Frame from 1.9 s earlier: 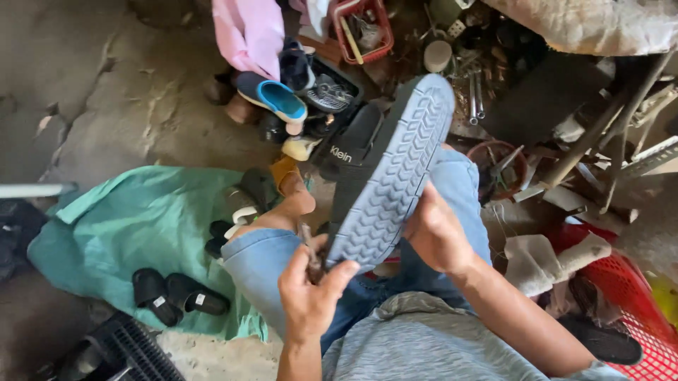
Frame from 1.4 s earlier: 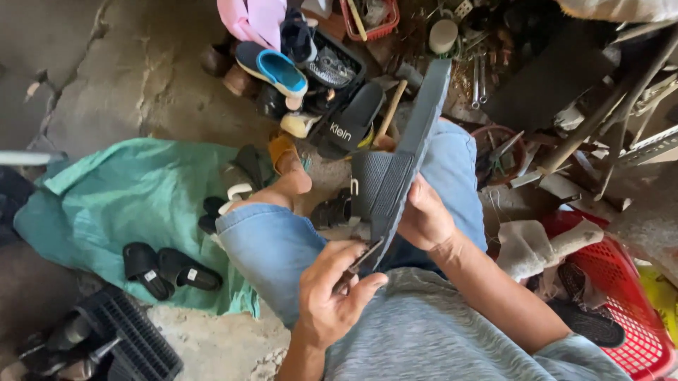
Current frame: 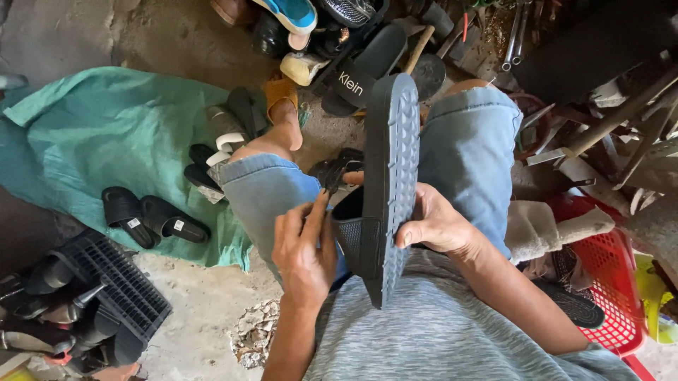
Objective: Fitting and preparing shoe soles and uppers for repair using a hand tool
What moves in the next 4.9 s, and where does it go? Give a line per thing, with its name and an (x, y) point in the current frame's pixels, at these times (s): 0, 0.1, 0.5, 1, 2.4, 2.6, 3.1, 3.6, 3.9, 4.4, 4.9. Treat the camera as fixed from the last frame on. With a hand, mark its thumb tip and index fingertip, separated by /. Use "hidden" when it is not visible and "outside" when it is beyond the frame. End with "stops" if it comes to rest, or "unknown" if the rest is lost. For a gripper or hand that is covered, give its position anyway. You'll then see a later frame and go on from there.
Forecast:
black Calvin slide with chevron tread: (387, 190) (389, 191) (400, 160) (398, 150) (383, 143) (382, 141) (383, 135) (386, 136) (386, 135) (385, 131) (387, 126)
wood-handled metal grooving tool: (329, 195) (322, 200) (289, 214) (321, 222) (335, 222) (335, 218) (328, 207) (338, 188) (339, 181) (345, 155) (353, 136)
left hand: (326, 214)/(326, 195) (323, 210)/(318, 193) (291, 225)/(288, 204) (322, 245)/(318, 221) (335, 249)/(336, 224) (335, 244)/(336, 220) (335, 225)/(338, 201) (339, 210)/(340, 186) (340, 205)/(342, 180) (346, 181)/(347, 157) (352, 167)/(355, 140)
right hand: (388, 244)/(366, 193) (383, 240)/(368, 187) (382, 190)/(385, 170) (398, 176)/(383, 164) (367, 165)/(375, 163) (366, 167)/(374, 164) (365, 164)/(373, 159) (365, 167)/(374, 158) (364, 169)/(373, 159) stops

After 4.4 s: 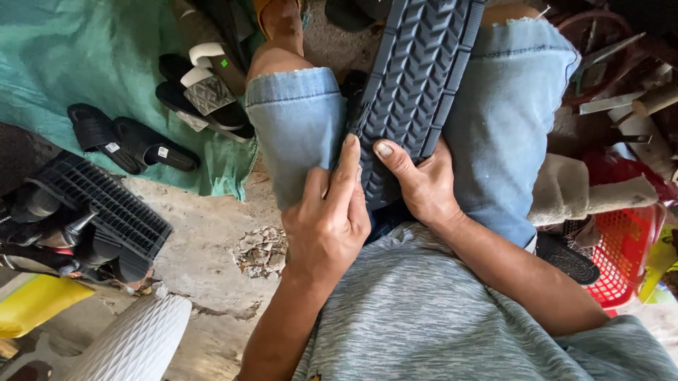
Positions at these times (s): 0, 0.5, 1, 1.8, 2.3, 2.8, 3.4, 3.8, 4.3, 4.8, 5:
black Calvin slide with chevron tread: (413, 85) (418, 81) (409, 133) (382, 172) (274, 217) (458, 121) (494, 109) (496, 107) (503, 112) (508, 98) (490, 86)
wood-handled metal grooving tool: (355, 132) (369, 109) (282, 210) (200, 193) (153, 214) (368, 139) (442, 182) (472, 241) (462, 239) (465, 233) (474, 224)
left hand: (353, 168)/(357, 137) (362, 152)/(372, 119) (295, 228)/(290, 207) (246, 197)/(194, 150) (189, 191)/(222, 191) (387, 172)/(348, 111) (416, 213)/(427, 180) (441, 280)/(458, 250) (440, 273)/(456, 250) (446, 259)/(471, 241) (452, 251)/(474, 231)
right hand: (378, 141)/(391, 123) (378, 141)/(388, 130) (418, 179)/(380, 147) (372, 232)/(380, 182) (382, 309)/(365, 263) (409, 207)/(410, 192) (418, 196)/(406, 194) (422, 189)/(426, 218) (427, 195)/(404, 206) (429, 185)/(408, 193) (413, 182)/(428, 178)

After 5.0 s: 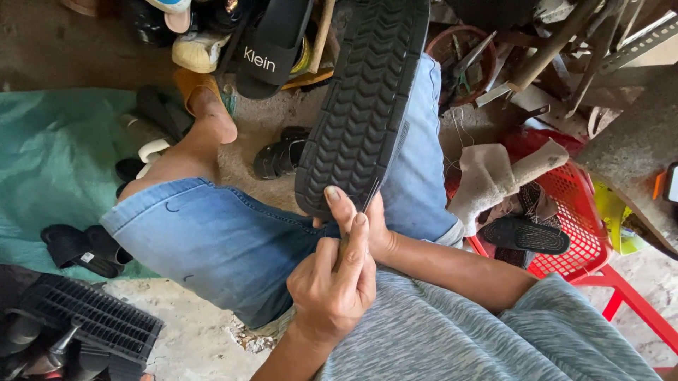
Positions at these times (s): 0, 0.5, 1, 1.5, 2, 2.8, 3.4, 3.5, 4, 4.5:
black Calvin slide with chevron tread: (362, 103) (360, 104) (355, 99) (348, 98) (349, 102) (259, 211) (285, 149) (283, 135) (263, 105) (263, 105)
wood-handled metal grooving tool: (362, 213) (364, 195) (369, 163) (372, 132) (338, 177) (206, 241) (40, 148) (31, 149) outside (26, 152)
black cross-strap sandal with yellow sole logo: (281, 155) (281, 155) (281, 155) (281, 155) (281, 155) (281, 155) (281, 155) (281, 155) (281, 155) (227, 145)
left hand: (356, 243)/(359, 218) (359, 226)/(363, 198) (364, 198)/(368, 169) (359, 171)/(369, 139) (329, 205)/(332, 166) (218, 256)/(222, 276) (66, 147)/(85, 147) (54, 146)/(75, 141) (23, 149)/(51, 144) (49, 144)/(68, 138)
right hand: (332, 198)/(346, 191) (331, 215)/(321, 211) (360, 196)/(320, 199) (353, 199)/(325, 193) (335, 208)/(319, 188) (302, 248)/(333, 245) (317, 173)/(323, 154) (319, 158)/(319, 143) (302, 166)/(315, 162) (283, 137)/(293, 148)

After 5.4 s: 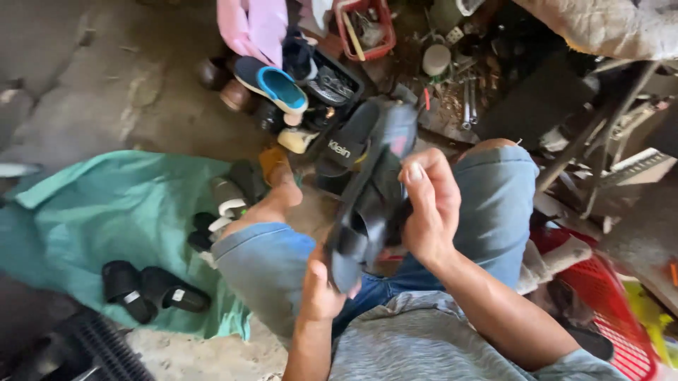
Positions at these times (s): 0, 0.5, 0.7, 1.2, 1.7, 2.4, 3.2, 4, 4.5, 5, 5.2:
wood-handled metal grooving tool: (236, 230) (256, 281) (267, 282) (253, 283) (185, 291) (220, 294) (310, 314) (372, 312) (370, 308) (320, 265) (325, 261)
black cross-strap sandal with yellow sole logo: (371, 196) (373, 208) (373, 215) (362, 225) (340, 242) (339, 233) (373, 222) (426, 201) (421, 186) (366, 179) (357, 179)
left hand: (313, 258)/(350, 216) (287, 280)/(313, 248) (271, 272)/(321, 270) (261, 256)/(304, 232) (176, 280)/(247, 247) (226, 274)/(248, 303) (335, 283)/(341, 261) (390, 283)/(377, 255) (397, 288)/(370, 253) (326, 281)/(317, 259) (327, 282)/(324, 261)
right hand: (412, 166)/(404, 173) (411, 210)/(404, 191) (407, 212)/(393, 189) (407, 214)/(388, 193) (445, 187)/(409, 165) (398, 207)/(396, 173) (413, 182)/(371, 188) (420, 212)/(392, 184) (411, 220)/(392, 202) (361, 203)/(371, 196) (354, 201)/(369, 192)

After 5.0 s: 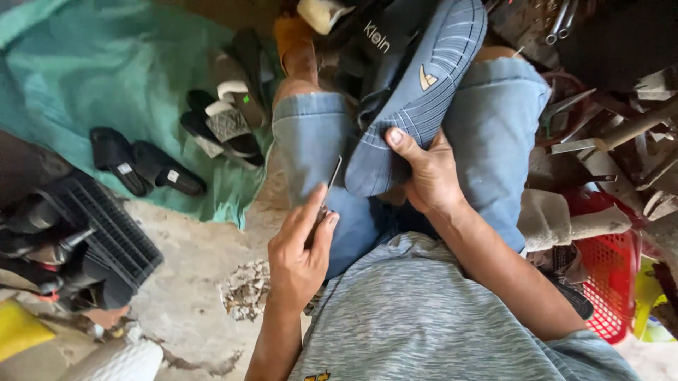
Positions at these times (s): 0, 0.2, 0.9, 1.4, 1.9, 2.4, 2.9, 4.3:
wood-handled metal grooving tool: (326, 196) (333, 191) (332, 188) (338, 189) (338, 192) (337, 193) (341, 173) (362, 118)
black cross-strap sandal with yellow sole logo: (415, 95) (408, 94) (397, 91) (398, 93) (399, 92) (399, 90) (398, 84) (403, 82)
left hand: (330, 216)/(324, 188) (331, 215)/(331, 191) (329, 213)/(330, 188) (337, 216)/(339, 191) (336, 220)/(341, 195) (336, 218)/(340, 192) (337, 203)/(344, 177) (357, 153)/(368, 119)
right hand: (393, 125)/(408, 117) (385, 120)/(407, 112) (373, 138)/(383, 131) (374, 137)/(382, 130) (375, 137)/(384, 129) (376, 136)/(385, 126) (373, 134)/(384, 123) (376, 142)/(385, 131)

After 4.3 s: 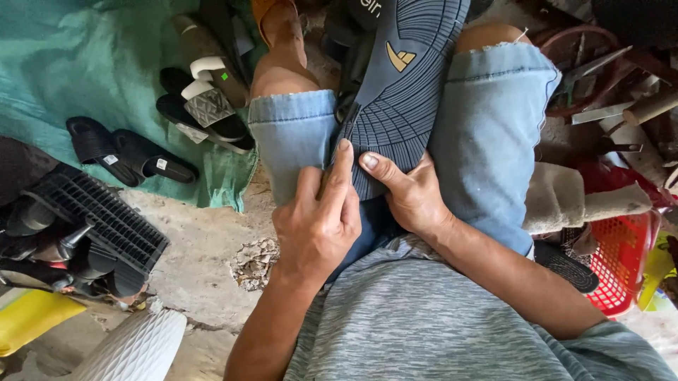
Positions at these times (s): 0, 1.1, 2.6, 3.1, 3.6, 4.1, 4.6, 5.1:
wood-handled metal grooving tool: (345, 138) (377, 73) (246, 247) (159, 265) (9, 327) (161, 185) (44, 251) (264, 125)
black cross-strap sandal with yellow sole logo: (395, 79) (406, 65) (340, 183) (346, 217) (324, 230) (326, 197) (219, 262) (376, 157)
left hand: (342, 177)/(352, 141) (373, 119)/(382, 79) (286, 255)/(260, 250) (237, 268)/(250, 272) (83, 291)/(102, 295) (208, 205)/(184, 156) (87, 265)/(98, 213) (316, 150)/(275, 66)
right hand: (365, 154)/(376, 138) (368, 154)/(373, 144) (364, 271)/(344, 232) (393, 288)/(361, 249) (374, 291)/(351, 262) (366, 255)/(354, 214) (366, 307)/(352, 271) (383, 260)/(404, 255)

